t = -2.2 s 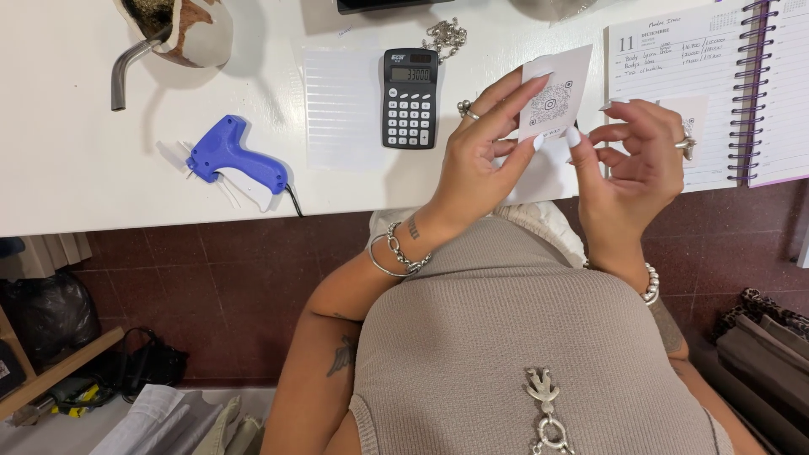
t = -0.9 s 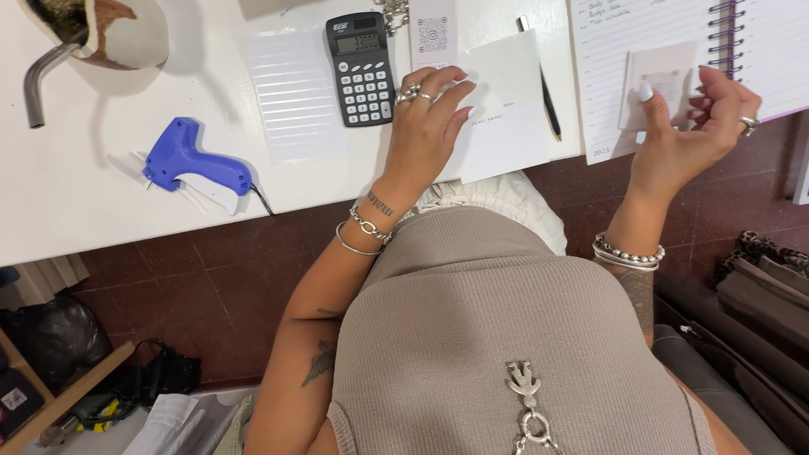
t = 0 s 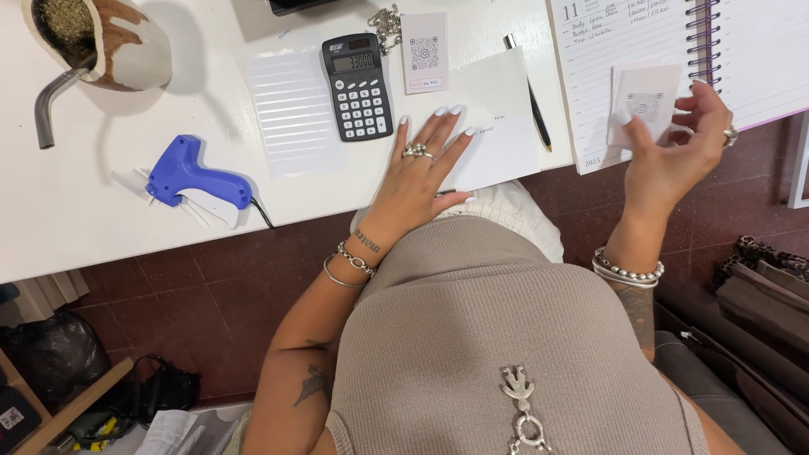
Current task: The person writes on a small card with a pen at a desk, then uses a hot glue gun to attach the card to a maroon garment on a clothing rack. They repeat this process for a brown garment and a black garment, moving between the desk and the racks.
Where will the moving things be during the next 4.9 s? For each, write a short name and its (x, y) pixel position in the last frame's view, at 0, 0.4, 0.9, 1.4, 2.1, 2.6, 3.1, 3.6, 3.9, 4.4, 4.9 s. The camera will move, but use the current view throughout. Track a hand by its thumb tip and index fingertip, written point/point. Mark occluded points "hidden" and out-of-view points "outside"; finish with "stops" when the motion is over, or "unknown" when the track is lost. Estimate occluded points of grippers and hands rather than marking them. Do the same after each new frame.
pink QR code card: (647, 104) (646, 101) (671, 91) (471, 125) (454, 127) (461, 119) (459, 115) (457, 109) (458, 111) (435, 98) (433, 98)
white sticker backing sheet: (493, 120) (493, 120) (493, 120) (493, 120) (431, 168) (435, 177) (435, 184) (438, 180) (436, 180) (443, 167) (443, 167)
left hand: (472, 196)/(471, 134) (471, 199)/(472, 136) (465, 200)/(465, 132) (456, 153)/(438, 108) (455, 189)/(447, 150) (454, 186)/(449, 141) (454, 188)/(451, 140) (458, 189)/(452, 137) (458, 189)/(451, 138) (452, 179)/(430, 124) (425, 147)/(428, 118)
right hand: (636, 113)/(694, 88) (680, 88)/(693, 92) (701, 86)/(729, 93) (471, 152)/(502, 110) (454, 183)/(462, 155) (463, 175)/(464, 175) (453, 185)/(462, 182) (462, 179)/(464, 180) (465, 182)/(464, 182) (482, 143)/(491, 132) (469, 131)/(477, 124)

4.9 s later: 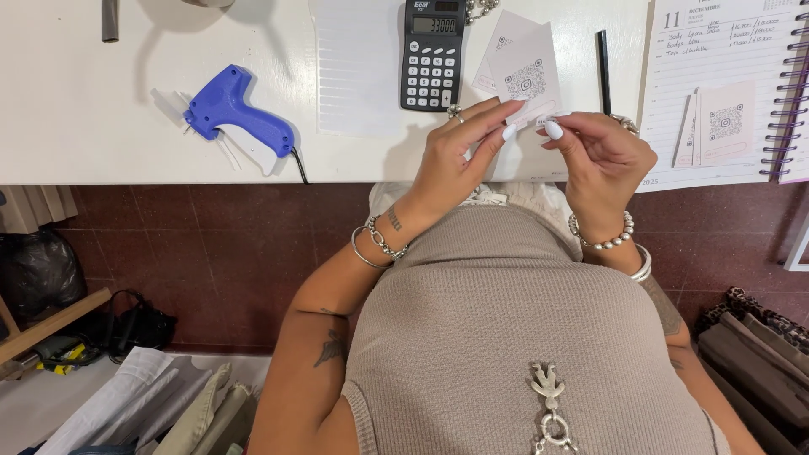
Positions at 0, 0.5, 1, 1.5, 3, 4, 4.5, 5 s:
pink QR code card: (527, 78) (545, 82) (534, 71) (544, 74) (569, 53) (557, 56) stops
white sticker backing sheet: (528, 154) (528, 154) (528, 154) (528, 154) (528, 154) (551, 165) (543, 167) (562, 169)
left hand: (502, 130)/(517, 99) (509, 137)/(532, 110) (509, 129)/(527, 102) (511, 131)/(532, 105) (498, 178)/(503, 167) (531, 172)/(539, 136) (525, 174)/(521, 118) (545, 182)/(543, 123)
right hand: (550, 123)/(561, 116) (564, 124)/(584, 117) (560, 113)/(567, 118) (562, 106)/(565, 108) (583, 77)/(598, 68) (554, 178)/(568, 158) (550, 179)/(555, 173) (576, 187)/(569, 192)

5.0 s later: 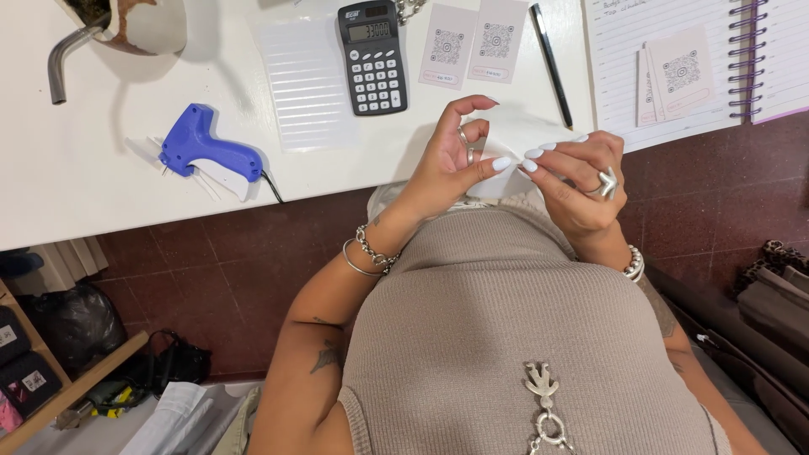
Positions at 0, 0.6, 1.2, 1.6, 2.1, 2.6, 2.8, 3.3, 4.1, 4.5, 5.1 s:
pink QR code card: (681, 72) (681, 72) (681, 72) (681, 72) (682, 60) (605, 143) (585, 173) (531, 64) (515, 57) (520, 54) (490, 73)
white sticker backing sheet: (516, 145) (552, 135) outside (801, 26) outside stops
left hand: (503, 161)/(490, 104) (548, 145)/(536, 79) (786, 20)/outside (659, 92)/(657, 23) (652, 66)/(656, 35) (583, 122)/(582, 77) (564, 185)/(564, 160) (502, 107)/(527, 55) (490, 115)/(520, 50) (496, 113)/(524, 48) (476, 118)/(486, 63)
right hand: (529, 161)/(524, 167) (575, 153)/(573, 157) outside outside outside (687, 79)/(702, 60) (671, 88)/(693, 72) (577, 118)/(571, 111) (539, 111)/(567, 50) (540, 104)/(573, 44) (520, 107)/(545, 51)

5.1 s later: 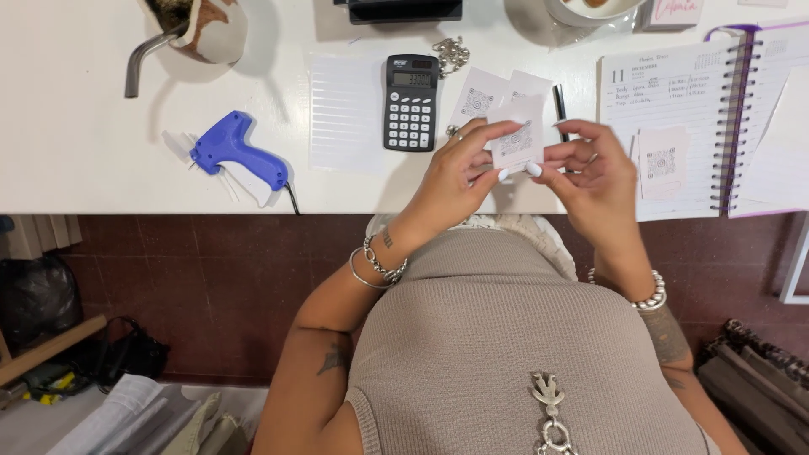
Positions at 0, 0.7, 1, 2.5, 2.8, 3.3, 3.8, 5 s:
pink QR code card: (517, 136) (268, 279) (243, 325) outside outside outside outside outside
blue tagging gun: (236, 154) (236, 154) (218, 153) outside outside outside outside outside
left hand: (496, 171)/(514, 127) (269, 279)/(269, 263) (249, 332)/(243, 318) outside outside outside outside outside
right hand: (536, 168)/(565, 126) (275, 182)/(261, 139) (246, 173)/(221, 125) outside outside outside outside outside

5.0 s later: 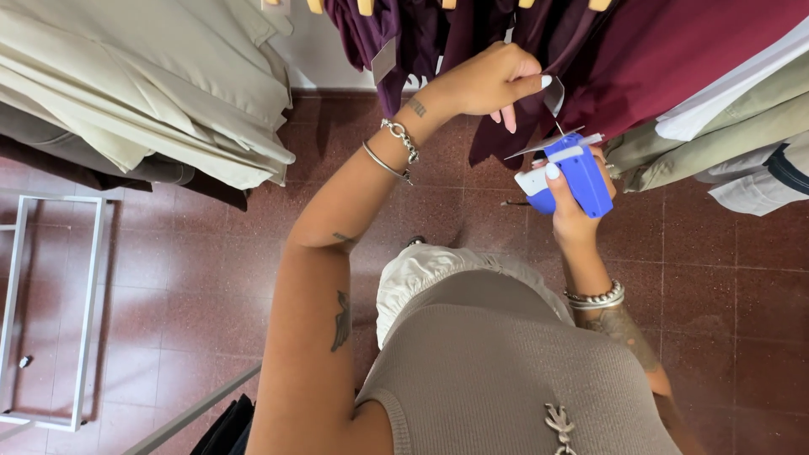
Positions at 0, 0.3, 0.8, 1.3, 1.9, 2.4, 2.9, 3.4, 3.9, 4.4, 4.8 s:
pink QR code card: (541, 145) (525, 141) (528, 142) (528, 142) (530, 138) (591, 139) (592, 148) (556, 162) (587, 168) (584, 174) (576, 177)
blue tagging gun: (571, 177) (559, 169) (560, 169) (561, 169) (562, 169) (588, 169) (582, 175) (574, 190) (593, 200) (591, 206) (586, 210)
dark maroon garment: (556, 57) (555, 58) (561, 57) (564, 55) (566, 53) (562, 68) (566, 75) (565, 60) (554, 67) stops
dark maroon garment: (490, 28) (490, 28) (490, 28) (490, 28) (490, 28) (490, 28) (490, 28) (490, 28) (495, 100) (494, 96) (503, 82)
left hand: (549, 81)/(508, 87) (549, 89)/(510, 95) (556, 96)/(518, 102) (560, 101)/(516, 103) (541, 111)/(517, 117) (565, 152)/(596, 119) (549, 164)/(580, 145) (543, 128)/(546, 126) (509, 76)/(506, 93) (505, 71)/(493, 86) (504, 100)/(506, 98)
right hand: (548, 168)/(562, 154) (535, 160)/(547, 144) (535, 157)/(546, 146) (535, 159)/(548, 145) (534, 155)/(549, 144) (596, 156)/(568, 127) (599, 171)/(567, 149) (581, 179)/(565, 144) (613, 186)/(602, 160) (608, 192)/(591, 189) (601, 194)/(588, 188)

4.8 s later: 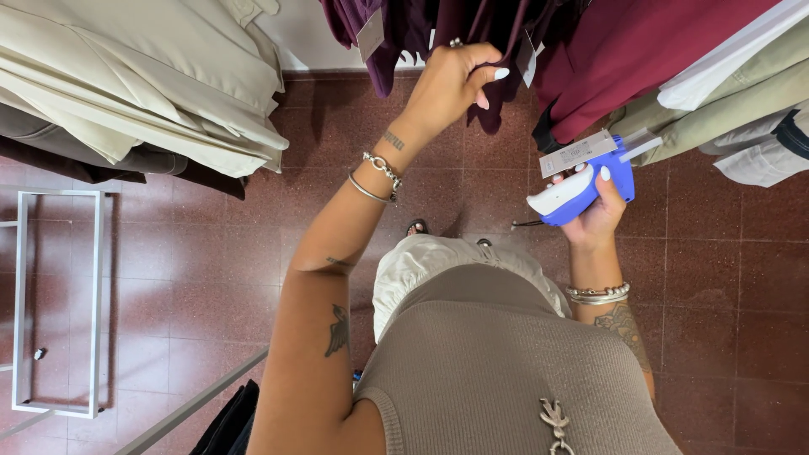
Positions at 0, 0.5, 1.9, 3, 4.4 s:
pink QR code card: (576, 153) (559, 160) (525, 147) (569, 124) (516, 142)
blue tagging gun: (587, 187) (578, 192) (571, 166) (626, 149) (568, 168)
dark maroon garment: (497, 53) (494, 46) (493, 30) (468, 25) (489, 33)
left hand: (499, 73)/(500, 71) (507, 85)/(488, 81) (501, 101)/(488, 98) (498, 65)/(492, 65) (476, 75)/(466, 80)
right hand: (602, 170)/(588, 164) (583, 182)/(578, 155) (552, 163)/(554, 145) (584, 156)/(606, 127) (539, 172)/(547, 144)

